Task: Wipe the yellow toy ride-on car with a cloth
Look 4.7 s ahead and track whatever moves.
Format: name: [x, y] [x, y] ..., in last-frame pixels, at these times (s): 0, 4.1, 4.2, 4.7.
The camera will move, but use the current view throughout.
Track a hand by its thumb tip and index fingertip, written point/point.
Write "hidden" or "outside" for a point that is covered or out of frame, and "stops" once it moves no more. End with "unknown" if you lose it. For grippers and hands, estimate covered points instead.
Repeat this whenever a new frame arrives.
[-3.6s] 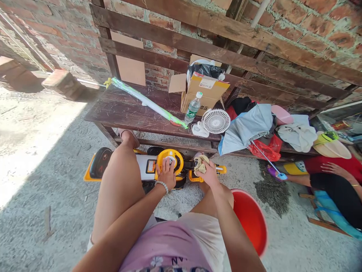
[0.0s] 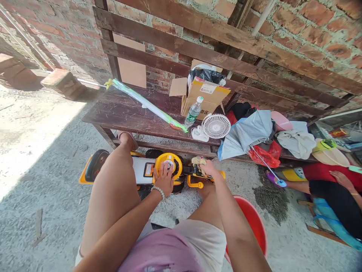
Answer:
beige cleaning cloth: hidden [166, 161] [161, 165] [184, 191]
left hand: [172, 178]/[172, 166] [130, 145]/[126, 145] unknown

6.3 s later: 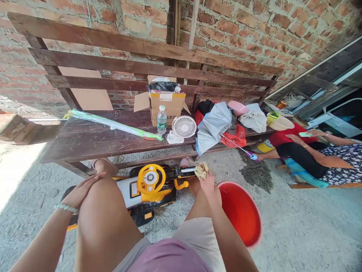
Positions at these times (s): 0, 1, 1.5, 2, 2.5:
beige cleaning cloth: [201, 170] [188, 176] [184, 171] [196, 169] [184, 165]
left hand: [101, 177]/[106, 176] [98, 177]/[104, 177] [99, 176]/[107, 176] [92, 180]/[101, 178] [99, 177]/[105, 176]
right hand: [202, 177]/[200, 170] [189, 187]/[184, 182] [189, 176]/[181, 164] [201, 172]/[196, 167] [183, 169]/[181, 163]

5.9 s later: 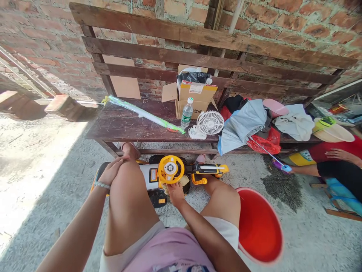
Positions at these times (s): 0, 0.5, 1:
beige cleaning cloth: [180, 182] [187, 186] hidden
right hand: [171, 189]/[164, 181] [186, 186]/[187, 178] [177, 185]/[173, 176]

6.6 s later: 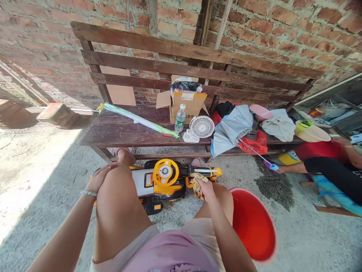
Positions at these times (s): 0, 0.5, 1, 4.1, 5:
beige cleaning cloth: [199, 186] [197, 175] [196, 166] hidden [174, 163]
left hand: [115, 166]/[118, 164] [134, 164]/[137, 154] [168, 189]/[170, 173] [170, 179]/[170, 168] [171, 178]/[170, 166]

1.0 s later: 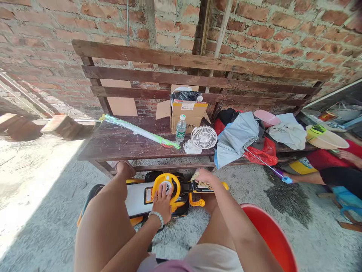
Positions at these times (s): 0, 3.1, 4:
beige cleaning cloth: [199, 180] hidden [175, 177]
left hand: [169, 207]/[171, 187] [171, 195]/[171, 182] [172, 194]/[171, 180]
right hand: [197, 179]/[198, 175] [178, 181]/[180, 177] [177, 178]/[178, 175]

